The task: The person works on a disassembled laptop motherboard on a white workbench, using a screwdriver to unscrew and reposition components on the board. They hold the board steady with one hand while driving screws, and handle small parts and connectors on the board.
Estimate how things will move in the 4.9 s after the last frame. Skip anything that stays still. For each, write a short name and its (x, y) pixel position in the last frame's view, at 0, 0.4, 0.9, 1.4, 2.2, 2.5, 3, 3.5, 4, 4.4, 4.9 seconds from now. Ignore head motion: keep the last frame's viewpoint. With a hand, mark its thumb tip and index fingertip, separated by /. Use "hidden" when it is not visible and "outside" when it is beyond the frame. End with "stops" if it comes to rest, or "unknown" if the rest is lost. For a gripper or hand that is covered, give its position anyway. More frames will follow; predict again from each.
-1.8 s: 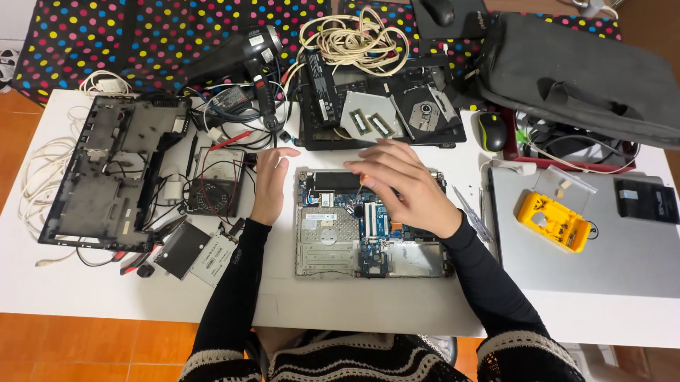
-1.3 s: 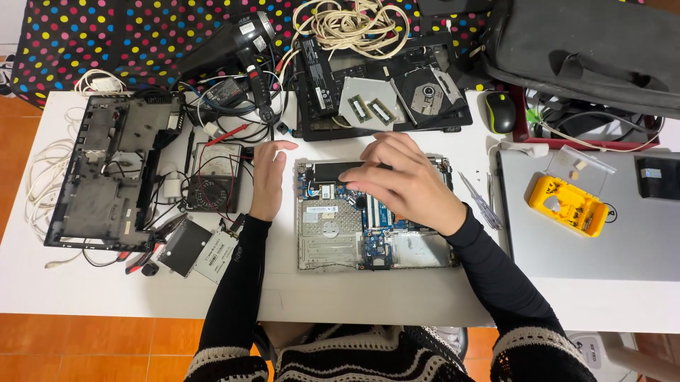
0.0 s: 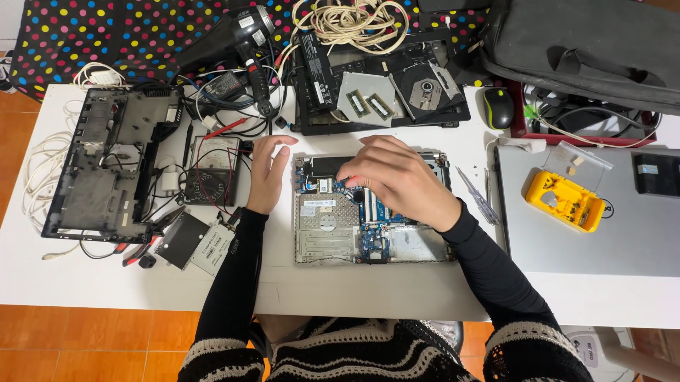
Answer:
yellow and red screwdriver: (344, 181) hidden hidden hidden hidden (340, 191) (340, 188) (344, 184) (347, 181) (354, 177) (509, 129)
left hand: (286, 150)/(294, 146) (288, 149)/(294, 145) (289, 151)/(294, 145) (290, 150)/(295, 144) (291, 147)/(295, 143) (292, 148)/(297, 143) (292, 148)/(297, 145) (293, 150)/(297, 146) (294, 151)/(298, 147) (295, 153)/(299, 150) (305, 160)/(306, 153)
right hand: (349, 186)/(343, 174) (353, 183)/(333, 173) (349, 189)/(331, 179) (347, 193)/(330, 182) (342, 190)/(324, 180) (341, 195)/(323, 185) (338, 203)/(323, 185) (340, 198)/(337, 182) (341, 197)/(340, 181) (348, 193)/(346, 175) (535, 138)/(537, 127)

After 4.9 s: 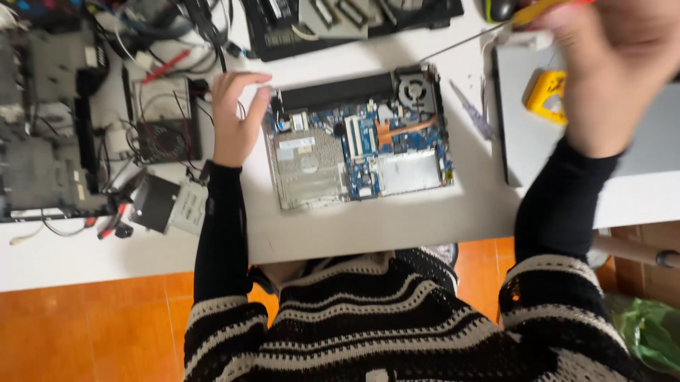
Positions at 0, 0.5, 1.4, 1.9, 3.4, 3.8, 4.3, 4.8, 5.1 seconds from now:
yellow and red screwdriver: (515, 19) hidden hidden (578, 64) (557, 83) (549, 92) (546, 94) (539, 98) (541, 100)
left hand: (263, 93)/(263, 84) (310, 149)/(304, 118) (349, 148)/(338, 112) (394, 157)/(383, 97) (393, 157)/(383, 90) (392, 159)/(381, 93) stops

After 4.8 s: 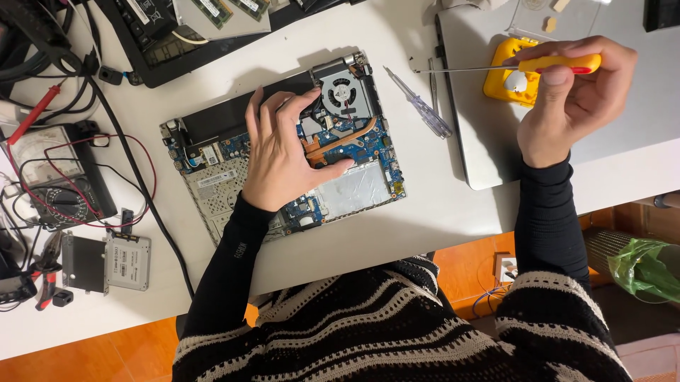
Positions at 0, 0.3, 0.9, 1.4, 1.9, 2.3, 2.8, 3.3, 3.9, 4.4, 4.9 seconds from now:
yellow and red screwdriver: (521, 66) (523, 69) (524, 72) (550, 66) (510, 60) (456, 55) (452, 62) (459, 72) (454, 82) (368, 90) (341, 76)
tiny dark screw: (415, 71) (415, 71) (418, 74) (395, 88) hidden hidden hidden hidden hidden hidden hidden
left hand: (348, 162)/(309, 92) (349, 166)/(309, 94) (349, 166)/(309, 95) (347, 169)/(307, 99) (350, 166)/(314, 103) (316, 128)/(323, 111) (323, 127)/(324, 123) (331, 131)/(325, 126) (335, 133)/(328, 126) (334, 129)/(326, 125) (345, 155)/(308, 103)
right hand: (555, 68)/(572, 56) (558, 75)/(575, 59) (556, 76)/(576, 61) (606, 69)/(589, 45) (569, 53)/(550, 45) (513, 43)/(495, 35) (505, 47)/(487, 42) (513, 59)/(500, 50) (503, 68)/(497, 58) (397, 98)/(409, 57) (368, 87)/(370, 69)

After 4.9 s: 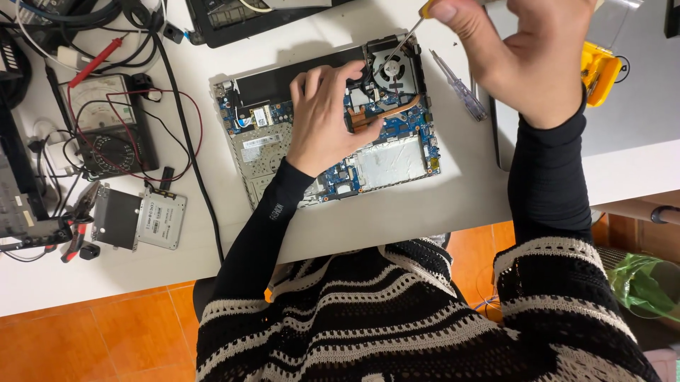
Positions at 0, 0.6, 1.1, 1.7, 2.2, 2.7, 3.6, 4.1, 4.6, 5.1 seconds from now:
yellow and red screwdriver: (423, 14) (398, 30) (399, 28) (407, 23) (405, 23) (405, 36) (406, 36) (412, 28) (411, 31) (419, 28)
right hand: (448, 26)/(452, 9) (433, 32)/(439, 8) (429, 38)/(434, 15) (425, 48)/(431, 24) (405, 54)/(405, 26) (406, 50)/(399, 18) (414, 52)/(395, 22) (399, 51)/(394, 16) (412, 45)/(403, 22) (420, 43)/(410, 15)

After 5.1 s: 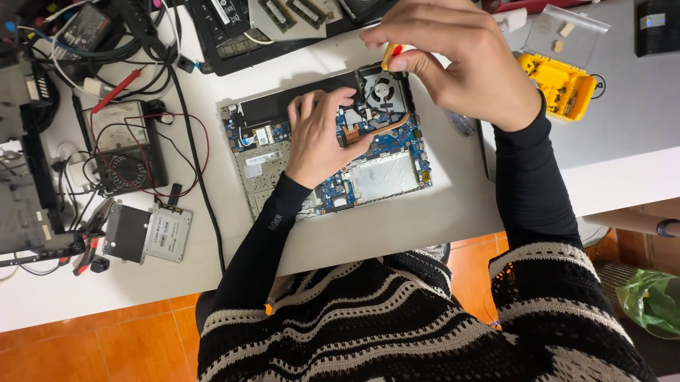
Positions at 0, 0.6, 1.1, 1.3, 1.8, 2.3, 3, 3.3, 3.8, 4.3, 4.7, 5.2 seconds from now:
yellow and red screwdriver: (391, 55) (391, 54) (392, 53) (445, 24) (507, 10) outside outside outside outside outside (443, 62) (437, 79)
tiny dark screw: hidden hidden hidden hidden hidden (460, 58) hidden hidden hidden hidden hidden (302, 94)
left hand: (370, 138)/(352, 92) (369, 137)/(351, 92) (369, 138)/(349, 93) (368, 138)/(350, 93) (369, 133)/(354, 87) (417, 77)/(411, 62) (441, 70)/(432, 61) (439, 71)/(432, 65) (429, 61)/(428, 59) (286, 78)/(287, 81) (291, 88)/(295, 91) (300, 92)/(302, 98)
right hand: (393, 67)/(382, 45) (387, 60)/(384, 45) (411, 58)/(403, 41) (544, 25)/(539, 26) outside outside outside outside outside outside (480, 61)/(484, 51) (468, 79)/(474, 74)

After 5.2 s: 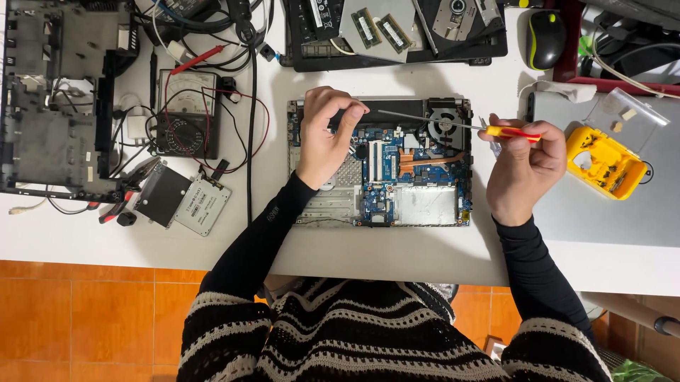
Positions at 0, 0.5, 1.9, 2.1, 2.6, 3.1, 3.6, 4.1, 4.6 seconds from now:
yellow and red screwdriver: (488, 129) (483, 131) (480, 133) (480, 134) (477, 138) stops
tiny dark screw: (369, 110) (371, 111) (372, 113) (372, 113) (370, 113) (373, 115) (372, 115) (375, 121) (377, 123)
left hand: (362, 107)/(360, 112) (363, 107)/(360, 111) (365, 110)/(361, 112) (364, 110)/(361, 112) (365, 111)/(359, 113) (366, 113)/(361, 113) (367, 114)/(362, 114) (370, 118)/(364, 118) (371, 120)/(366, 120)
right hand: (517, 138)/(523, 134) (512, 138)/(518, 135) (506, 141)/(518, 136) (506, 142)/(520, 133) (504, 147)/(515, 140) (503, 150)/(513, 140) (495, 151)/(515, 125) (498, 148)/(526, 126) (504, 149)/(523, 128)

